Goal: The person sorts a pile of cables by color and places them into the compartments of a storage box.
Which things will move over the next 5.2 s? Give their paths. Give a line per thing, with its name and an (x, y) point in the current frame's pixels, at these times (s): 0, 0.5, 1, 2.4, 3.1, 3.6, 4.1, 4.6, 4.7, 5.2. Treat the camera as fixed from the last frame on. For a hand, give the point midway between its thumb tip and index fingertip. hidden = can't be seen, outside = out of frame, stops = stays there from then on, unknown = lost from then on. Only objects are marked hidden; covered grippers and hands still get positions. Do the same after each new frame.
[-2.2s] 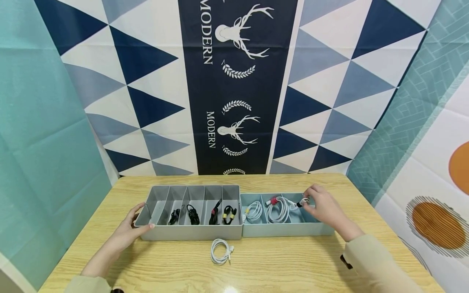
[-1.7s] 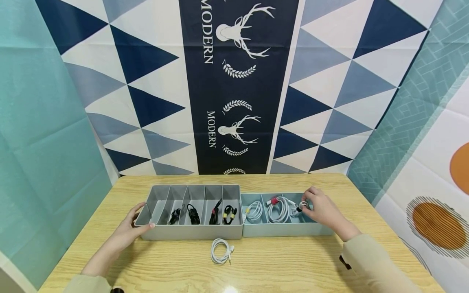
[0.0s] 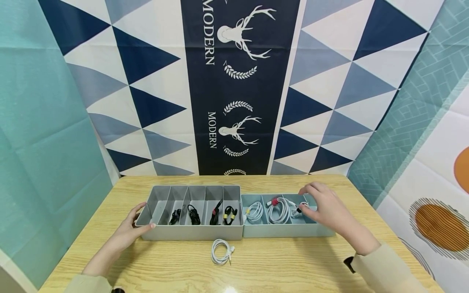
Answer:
coiled plain white cable: (221, 252) (221, 252) (221, 252) (221, 252) (221, 252) (221, 252) (221, 252) (224, 259) (225, 261) (226, 262)
right hand: (308, 201) (301, 202) (290, 206) (255, 238) (246, 250) (240, 255) (237, 256) (241, 261) stops

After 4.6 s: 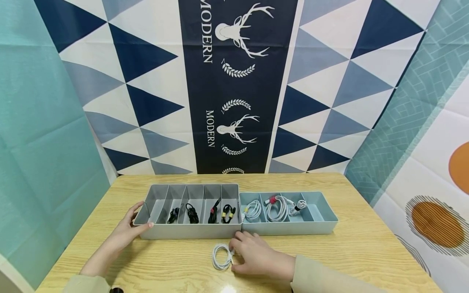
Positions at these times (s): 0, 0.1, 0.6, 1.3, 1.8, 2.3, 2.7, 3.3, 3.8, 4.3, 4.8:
coiled plain white cable: (223, 257) (224, 260) (225, 261) (230, 259) (239, 254) (243, 244) (248, 233) (254, 222) (264, 210) (277, 201) (294, 192)
right hand: (239, 260) (240, 260) (240, 260) (246, 258) (248, 251) (254, 241) (259, 231) (266, 222) (276, 212) (290, 201) (306, 192)

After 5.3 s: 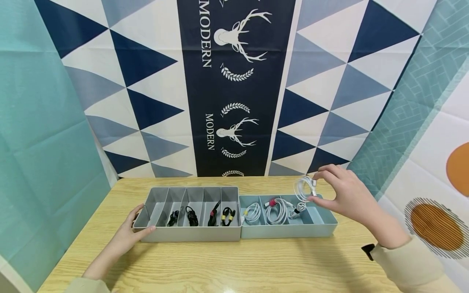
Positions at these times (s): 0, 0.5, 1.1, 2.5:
coiled plain white cable: (306, 189) (316, 187) (320, 195) (315, 207)
right hand: (320, 191) (330, 189) (335, 196) (327, 207)

